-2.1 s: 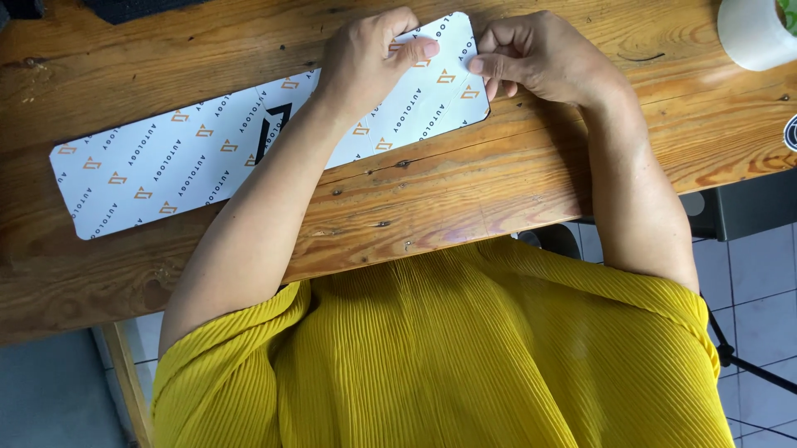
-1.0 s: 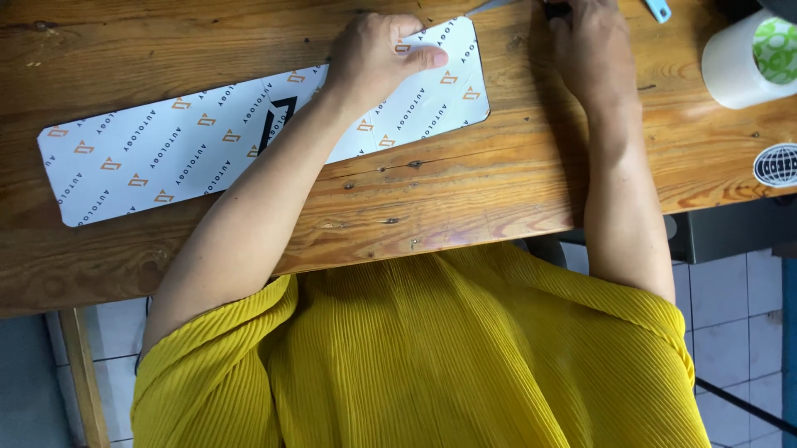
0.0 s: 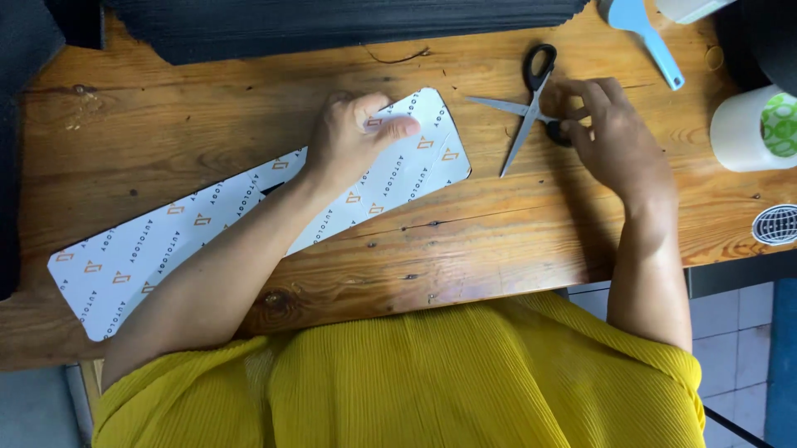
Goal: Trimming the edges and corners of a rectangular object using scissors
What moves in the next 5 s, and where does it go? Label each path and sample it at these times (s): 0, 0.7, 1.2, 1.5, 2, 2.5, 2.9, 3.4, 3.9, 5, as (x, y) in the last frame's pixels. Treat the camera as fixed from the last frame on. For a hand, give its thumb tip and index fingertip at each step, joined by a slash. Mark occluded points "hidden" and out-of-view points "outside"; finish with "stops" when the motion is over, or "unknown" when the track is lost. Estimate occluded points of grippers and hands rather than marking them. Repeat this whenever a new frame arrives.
black-handled scissors: (533, 112) (538, 119) (494, 172) (474, 170) (551, 142) (502, 172) (477, 167) (477, 170) (471, 166) (477, 179)
left hand: (419, 122)/(363, 132) (417, 123)/(359, 133) (412, 128)/(389, 128) (409, 131)/(389, 128) (409, 135)/(383, 135) (410, 134)/(386, 135) (406, 129)/(384, 127) (408, 129)/(384, 130) (412, 131)/(369, 138) (409, 135)/(377, 134)
right hand: (578, 128)/(561, 85) (563, 142)/(578, 116) (486, 230)/(493, 200) (472, 228)/(489, 203) (552, 214)/(532, 211) (548, 184)/(502, 229) (472, 217)/(478, 197) (470, 215)/(488, 205) (471, 213)/(485, 221) (467, 232)/(503, 207)

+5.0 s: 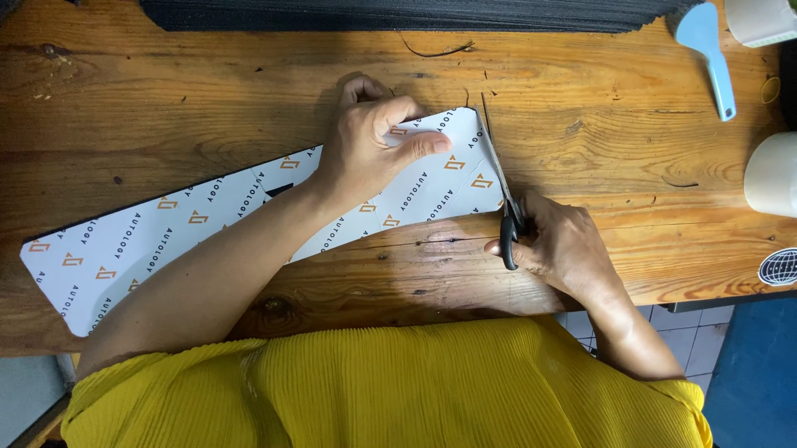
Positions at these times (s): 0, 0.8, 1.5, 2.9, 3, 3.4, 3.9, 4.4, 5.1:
black-handled scissors: (506, 193) (504, 181) (504, 182) (506, 173) (506, 170) stops
right hand: (488, 250)/(528, 227) (487, 241)/(534, 216) (492, 247)/(540, 218) (498, 230)/(545, 206) (498, 230)/(543, 204) (493, 231)/(542, 206) (508, 221)/(539, 207) (513, 218)/(540, 206) (512, 213)/(535, 203)

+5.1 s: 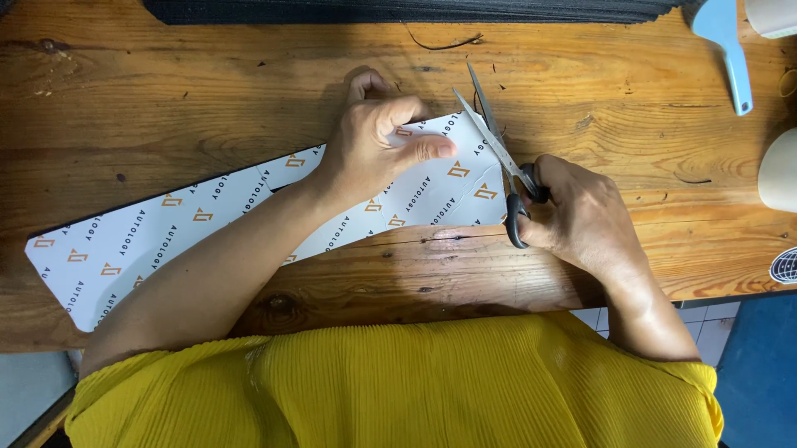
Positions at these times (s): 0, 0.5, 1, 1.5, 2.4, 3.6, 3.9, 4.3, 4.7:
black-handled scissors: (509, 164) (510, 162) (510, 159) (509, 160) (536, 140) (532, 169) (548, 163) (556, 159) (603, 115)
left hand: (455, 155)/(413, 144) (454, 153)/(418, 145) (453, 155)/(431, 140) (453, 153)/(429, 141) (455, 152)/(440, 134) (454, 145)/(412, 143) (461, 148)/(419, 139) stops
right hand: (520, 212)/(544, 201) (525, 208)/(547, 199) (528, 205)/(551, 192) (526, 208)/(552, 195) (539, 189)/(552, 190) (529, 233)/(537, 207) (542, 226)/(555, 201) (550, 220)/(574, 202) (617, 158)/(645, 137)

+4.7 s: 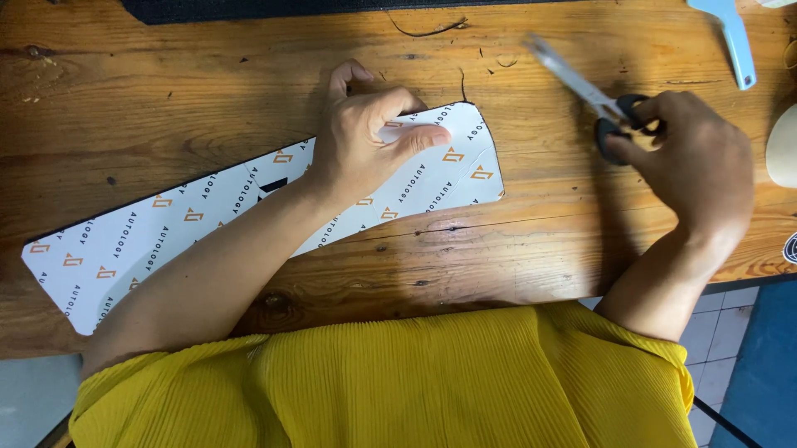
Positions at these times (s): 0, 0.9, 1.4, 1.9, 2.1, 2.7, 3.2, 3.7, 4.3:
black-handled scissors: (595, 100) (533, 132) (508, 152) (503, 149) (502, 147) (501, 149) (500, 149) (647, 73) (694, 82)
right hand: (612, 143)/(640, 120) (530, 199)/(556, 162) (507, 220)/(555, 186) (499, 216)/(549, 184) (499, 215)/(553, 184) (498, 215)/(546, 187) (494, 210)/(542, 182) (653, 120)/(695, 94) (698, 133)/(732, 110)

